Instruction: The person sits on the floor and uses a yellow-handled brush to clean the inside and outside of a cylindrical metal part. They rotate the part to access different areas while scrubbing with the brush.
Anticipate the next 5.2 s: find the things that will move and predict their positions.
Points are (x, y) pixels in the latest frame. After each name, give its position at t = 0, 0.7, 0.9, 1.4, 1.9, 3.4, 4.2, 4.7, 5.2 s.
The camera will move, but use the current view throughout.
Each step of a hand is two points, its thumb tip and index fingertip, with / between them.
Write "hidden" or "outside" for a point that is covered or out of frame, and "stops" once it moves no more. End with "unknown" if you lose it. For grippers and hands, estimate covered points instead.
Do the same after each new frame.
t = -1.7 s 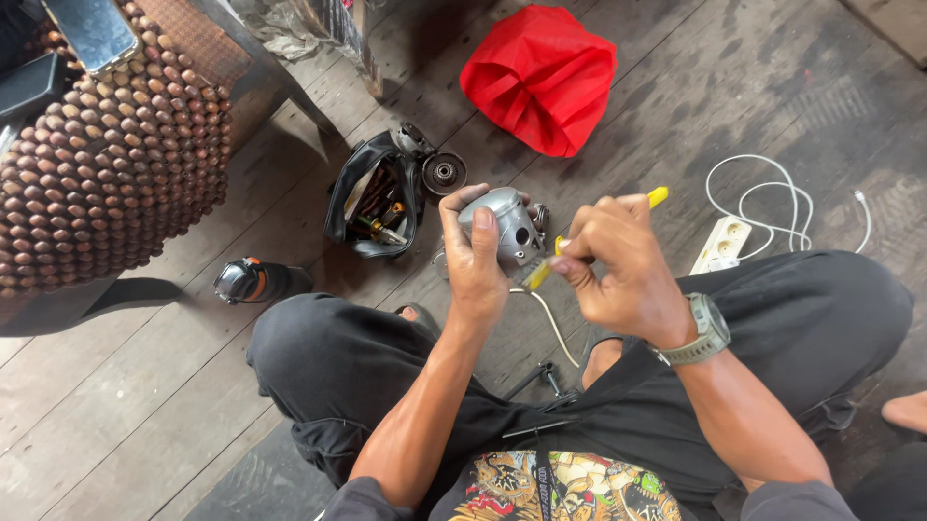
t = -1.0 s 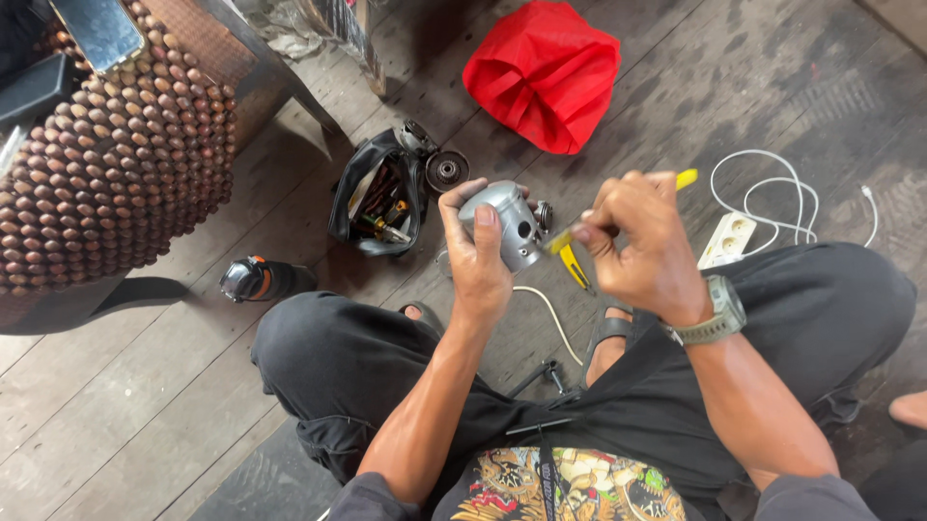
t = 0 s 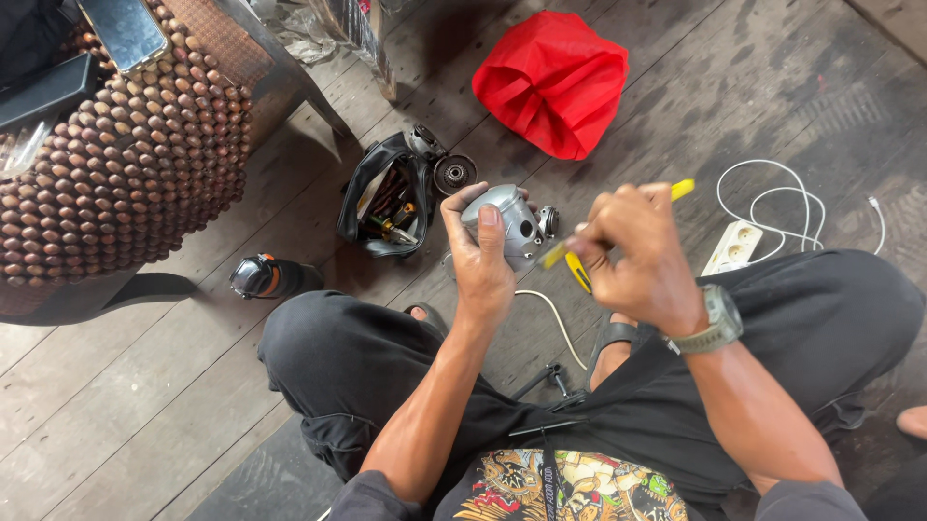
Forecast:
yellow-handled brush: (614, 226) (615, 228) (627, 214) (612, 229) (608, 235) (637, 207) (610, 225) (617, 227) (618, 230)
left hand: (489, 211)/(487, 188) (492, 219)/(487, 196) (492, 214)/(490, 189) (489, 214)/(487, 190) (486, 220)/(483, 196) (449, 223)/(472, 186) (471, 214)/(486, 187) (489, 217)/(484, 193) (499, 217)/(485, 192)
right hand: (560, 233)/(586, 248) (561, 238)/(587, 249) (573, 223)/(600, 234) (557, 240)/(586, 252) (551, 251)/(581, 261) (608, 200)/(620, 215) (573, 228)/(594, 235) (563, 234)/(591, 244) (560, 236)/(586, 251)

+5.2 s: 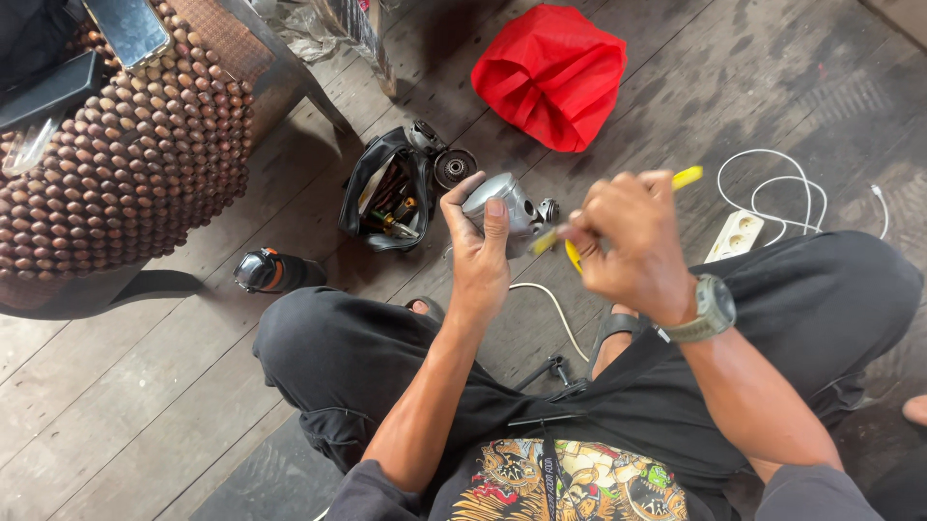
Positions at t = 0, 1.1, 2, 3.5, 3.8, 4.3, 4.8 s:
yellow-handled brush: (613, 211) (617, 182) (604, 180) (582, 237) (583, 237) (592, 233) (603, 218)
left hand: (496, 203)/(483, 180) (476, 210)/(472, 182) (462, 209)/(484, 179) stops
right hand: (555, 219)/(582, 234) (617, 167)/(620, 179) (600, 194)/(602, 169) (536, 257)/(554, 263) (538, 257)/(558, 265) (546, 251)/(568, 263) (562, 233)/(580, 243)

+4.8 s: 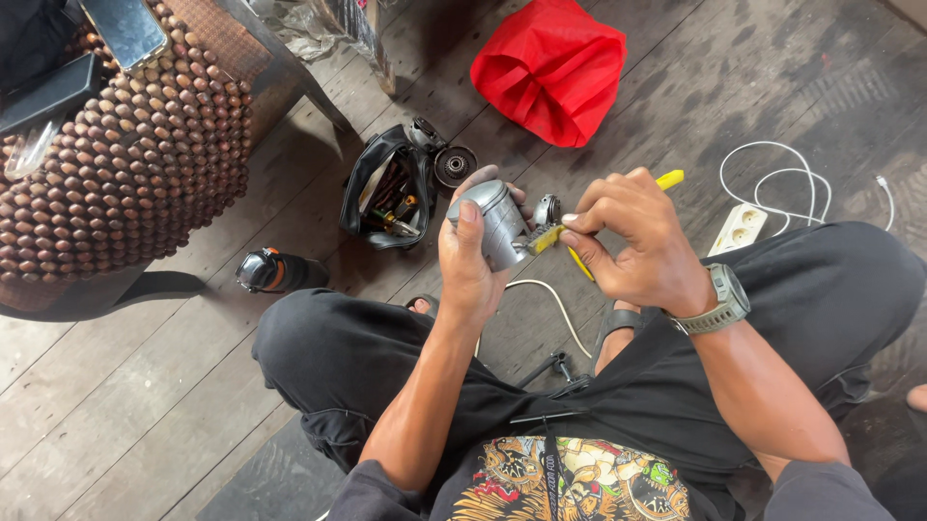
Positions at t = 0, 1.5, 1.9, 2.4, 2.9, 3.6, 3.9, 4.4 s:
yellow-handled brush: (603, 213) (597, 221) (599, 221) (639, 193) (594, 224) (591, 229) (605, 216) (630, 200)
left hand: (466, 205)/(493, 170) (494, 207)/(498, 175) (488, 207)/(491, 174) (470, 209)/(491, 163) (463, 205)/(492, 165) (453, 202)/(497, 175) (444, 204)/(497, 175) (433, 200)/(498, 171)
right hand: (562, 229)/(580, 238) (553, 239)/(573, 248) (553, 240)/(573, 248) (596, 205)/(610, 211) (550, 243)/(556, 235) (549, 245)/(568, 252) (558, 234)/(576, 241) (587, 212)/(601, 218)

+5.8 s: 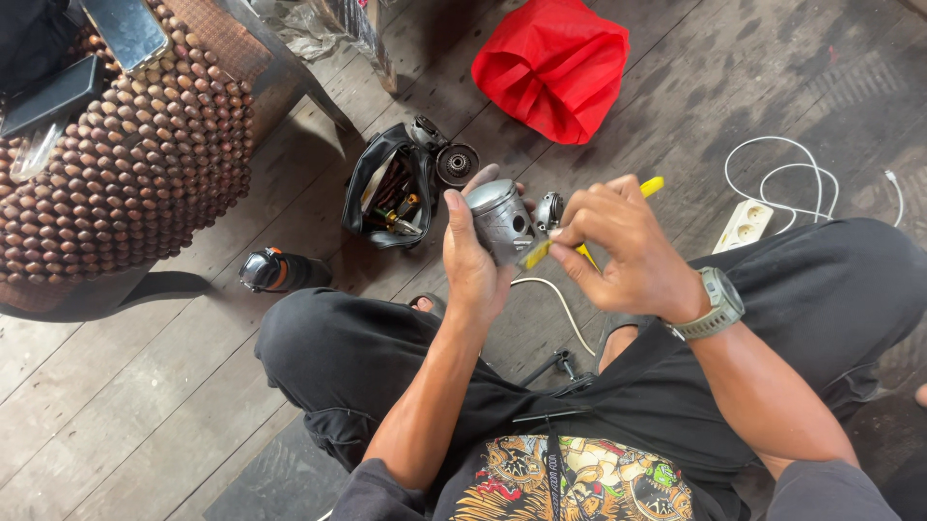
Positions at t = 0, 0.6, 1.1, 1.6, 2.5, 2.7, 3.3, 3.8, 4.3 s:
yellow-handled brush: (588, 226) (589, 226) (587, 231) (606, 212) (609, 211) (594, 228) (592, 229) (593, 227) (628, 196)
left hand: (451, 196)/(495, 169) (450, 196)/(493, 170) (452, 199)/(495, 170) (444, 198)/(494, 169) (443, 199)/(495, 169) (445, 198)/(494, 170) (447, 201)/(487, 170) (451, 204)/(480, 171) (432, 207)/(482, 167)
right hand: (551, 245)/(569, 250) (549, 248)/(567, 253) (546, 253)/(564, 260) (565, 228)/(582, 238) (567, 227)/(585, 236) (556, 245)/(574, 252) (549, 250)/(569, 257) (552, 246)/(570, 253) (574, 212)/(592, 222)

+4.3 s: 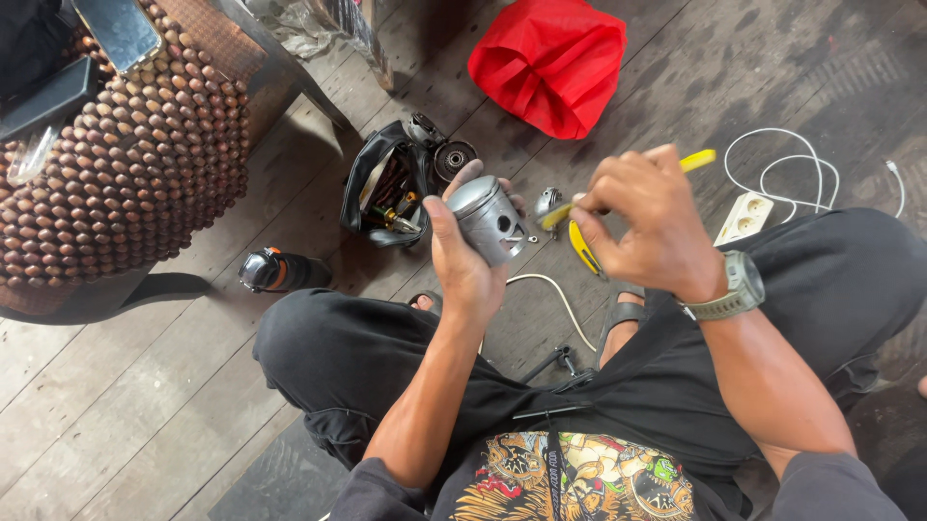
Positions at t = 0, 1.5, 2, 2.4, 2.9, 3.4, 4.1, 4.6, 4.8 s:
yellow-handled brush: (624, 191) (624, 196) (596, 215) (594, 213) (595, 211) (601, 206) (587, 221) (639, 183) (619, 195)
left hand: (427, 205)/(477, 164) (437, 201)/(496, 168) (454, 195)/(489, 170) (461, 195)/(480, 172) (462, 197)/(473, 174) (465, 197)/(472, 175) (465, 198)/(469, 175) (444, 196)/(485, 169) (445, 199)/(500, 173)
right hand: (570, 208)/(588, 218) (578, 208)/(597, 209) (539, 231)/(564, 233) (535, 231)/(565, 232) (537, 229)/(568, 231) (541, 223)/(572, 227) (525, 244)/(558, 245) (594, 197)/(615, 201) (568, 208)/(592, 211)

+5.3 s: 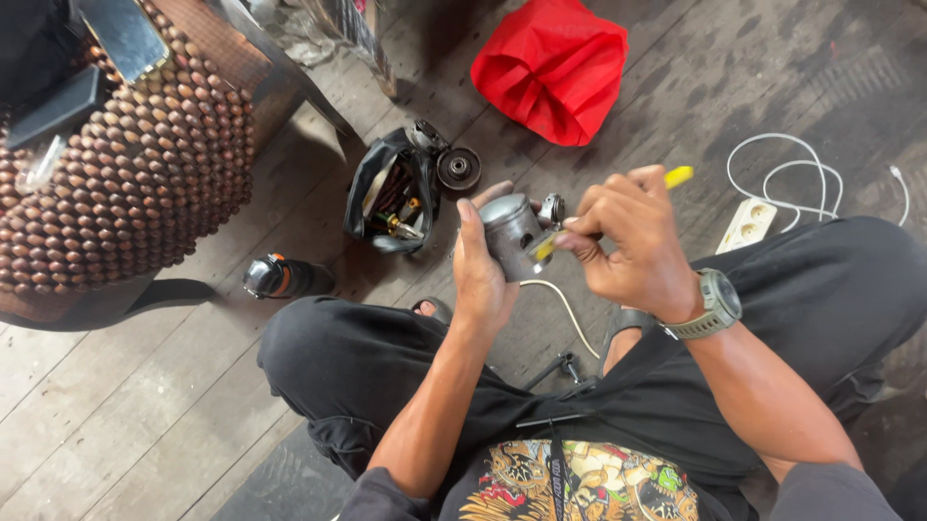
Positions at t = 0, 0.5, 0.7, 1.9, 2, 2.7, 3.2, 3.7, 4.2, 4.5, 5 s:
yellow-handled brush: (610, 216) (600, 224) (606, 222) (608, 222) (616, 214) (619, 210) (626, 206) (610, 218) (606, 217) (603, 219) (637, 191)
left hand: (460, 206)/(509, 182) (470, 206)/(512, 187) (477, 207)/(522, 187) (476, 207)/(523, 189) (475, 207)/(523, 187) (471, 211)/(518, 187) (475, 214)/(522, 193) (477, 219)/(516, 198) (469, 222)/(518, 198) (473, 220)/(517, 195) (459, 217)/(519, 195)
right hand: (549, 237)/(574, 236) (539, 246)/(564, 248) (546, 235)/(576, 241) (544, 235)/(571, 246) (550, 226)/(575, 236) (561, 213)/(585, 225) (565, 214)/(593, 221) (545, 234)/(574, 238) (542, 234)/(569, 235) (540, 235)/(567, 238) (593, 196)/(614, 201)

